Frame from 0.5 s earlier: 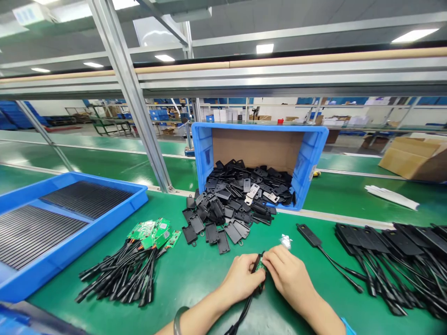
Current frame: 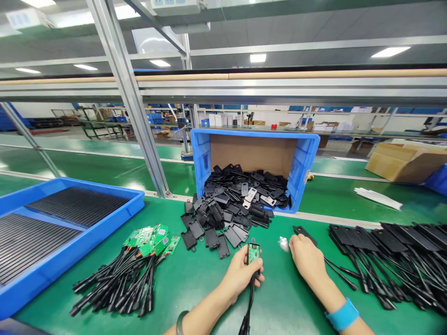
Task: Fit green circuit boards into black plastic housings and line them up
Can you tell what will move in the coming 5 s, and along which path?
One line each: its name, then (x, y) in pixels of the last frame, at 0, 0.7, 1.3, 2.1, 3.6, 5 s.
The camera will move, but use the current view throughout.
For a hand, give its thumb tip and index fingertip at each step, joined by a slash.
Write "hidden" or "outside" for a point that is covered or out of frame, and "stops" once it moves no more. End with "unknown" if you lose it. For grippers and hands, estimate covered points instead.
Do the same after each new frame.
green circuit board with black cables: (254, 255) (253, 255) (258, 261) (260, 263) (307, 237) (307, 237)
black plastic housing cover: hidden (275, 196) (261, 260) (261, 262) (306, 236) (306, 236)
green circuit board with black cables: hidden hidden hidden hidden (126, 257) (258, 243)
left hand: (267, 258)/(261, 253) (267, 265)/(260, 250) (273, 290)/(267, 258) (273, 279)/(270, 257) (124, 265)/(139, 257) (260, 251)/(256, 234)
right hand: (292, 242)/(291, 249) (274, 193)/(271, 193) (269, 247)/(268, 250) (264, 246)/(265, 260) (280, 247)/(279, 236) (272, 261)/(262, 255)

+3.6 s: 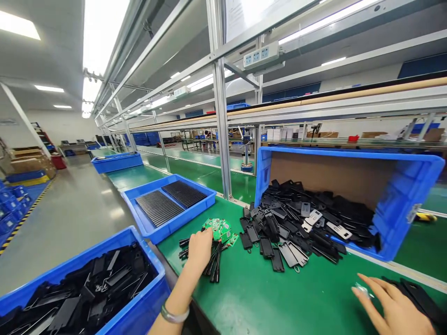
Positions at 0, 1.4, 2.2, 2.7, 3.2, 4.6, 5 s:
green circuit board with black cables: (208, 233) (320, 268) (314, 276) (310, 274) (309, 272) (320, 296) (314, 277)
black plastic housing base: hidden (315, 270) (312, 274) (309, 272) (308, 270) (319, 294) (314, 278)
left hand: (207, 237)/(214, 237) (323, 276)/(318, 259) (317, 268)/(315, 265) (313, 265)/(309, 263) (313, 265)/(309, 263) (323, 299)/(325, 305) (327, 284)/(321, 280)
right hand: (354, 290)/(352, 278) (340, 296)/(325, 283) (329, 296)/(319, 286) (321, 291)/(329, 311) (321, 288)/(334, 314) (329, 287)/(323, 293) (366, 287)/(365, 299)

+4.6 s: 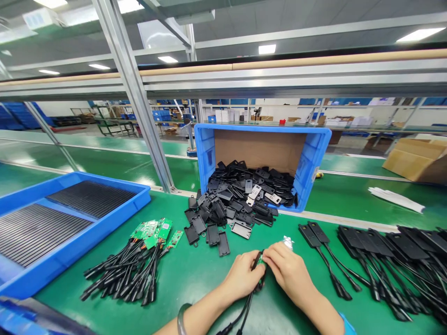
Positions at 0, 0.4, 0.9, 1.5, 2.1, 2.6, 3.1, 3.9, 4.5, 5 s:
green circuit board with black cables: (260, 265) (255, 250) (255, 249) (255, 247) (262, 255) (263, 260) (262, 263) (303, 241) (305, 239) (307, 237)
black plastic housing base: (259, 263) (255, 251) (255, 248) (254, 246) (261, 254) (263, 258) (262, 261) hidden hidden hidden
black plastic housing cover: hidden hidden (267, 213) (267, 217) (266, 257) (265, 257) (263, 260) (300, 236) (303, 236) (306, 236)
left hand: (262, 266)/(264, 270) (265, 253)/(261, 249) (266, 264)/(260, 249) (263, 262)/(261, 248) (275, 283)/(273, 257) (278, 280)/(275, 260) (274, 276)/(274, 263) (278, 283)/(265, 241) (259, 285)/(270, 258) (148, 264)/(151, 255)
right hand: (266, 255)/(263, 260) (290, 240)/(290, 248) (268, 220)/(269, 219) (270, 220)/(269, 221) (273, 249)/(273, 246) (271, 247)/(272, 242) (270, 244)/(270, 256) (303, 243)/(306, 228) unknown

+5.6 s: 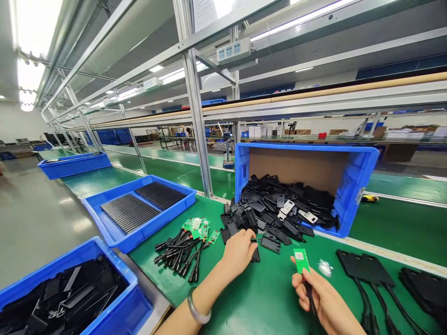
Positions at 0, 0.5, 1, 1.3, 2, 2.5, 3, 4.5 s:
green circuit board with black cables: (302, 262) (308, 258) (295, 259) (291, 257) (285, 260) (284, 260) (285, 262) (298, 266)
black plastic housing base: (254, 253) (283, 250) (289, 259) (287, 257) (284, 261) (284, 261) (284, 264) (293, 267)
left hand: (257, 247)/(259, 242) (279, 258)/(287, 245) (298, 270)/(297, 251) (297, 266)/(294, 246) (289, 251)/(284, 249) (288, 252)/(284, 249) (291, 254)/(288, 250) (300, 264)/(293, 258)
right hand: (302, 265)/(292, 264) (317, 268)/(309, 251) (308, 272)/(302, 260) (307, 273)/(297, 261) (296, 274)/(303, 294) (294, 275)/(301, 295) (290, 273)/(302, 293) (319, 262)/(316, 262)

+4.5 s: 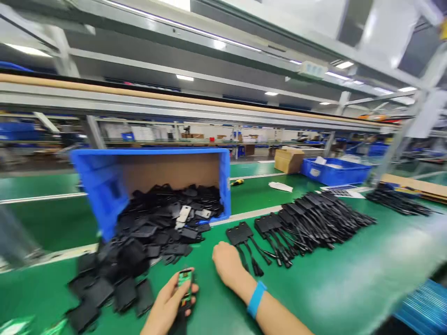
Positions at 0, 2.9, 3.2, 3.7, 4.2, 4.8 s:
green circuit board with black cables: (184, 284) (181, 279) (202, 255) (219, 246) (223, 246) (220, 236)
black plastic housing base: (184, 286) (180, 278) hidden hidden hidden hidden
black plastic housing cover: hidden (181, 275) (200, 252) (218, 243) (221, 243) (219, 233)
right hand: (206, 258)/(205, 260) (176, 293)/(181, 269) (202, 263)/(200, 252) (220, 251)/(226, 233) (223, 248)/(231, 231) (226, 243)/(230, 231)

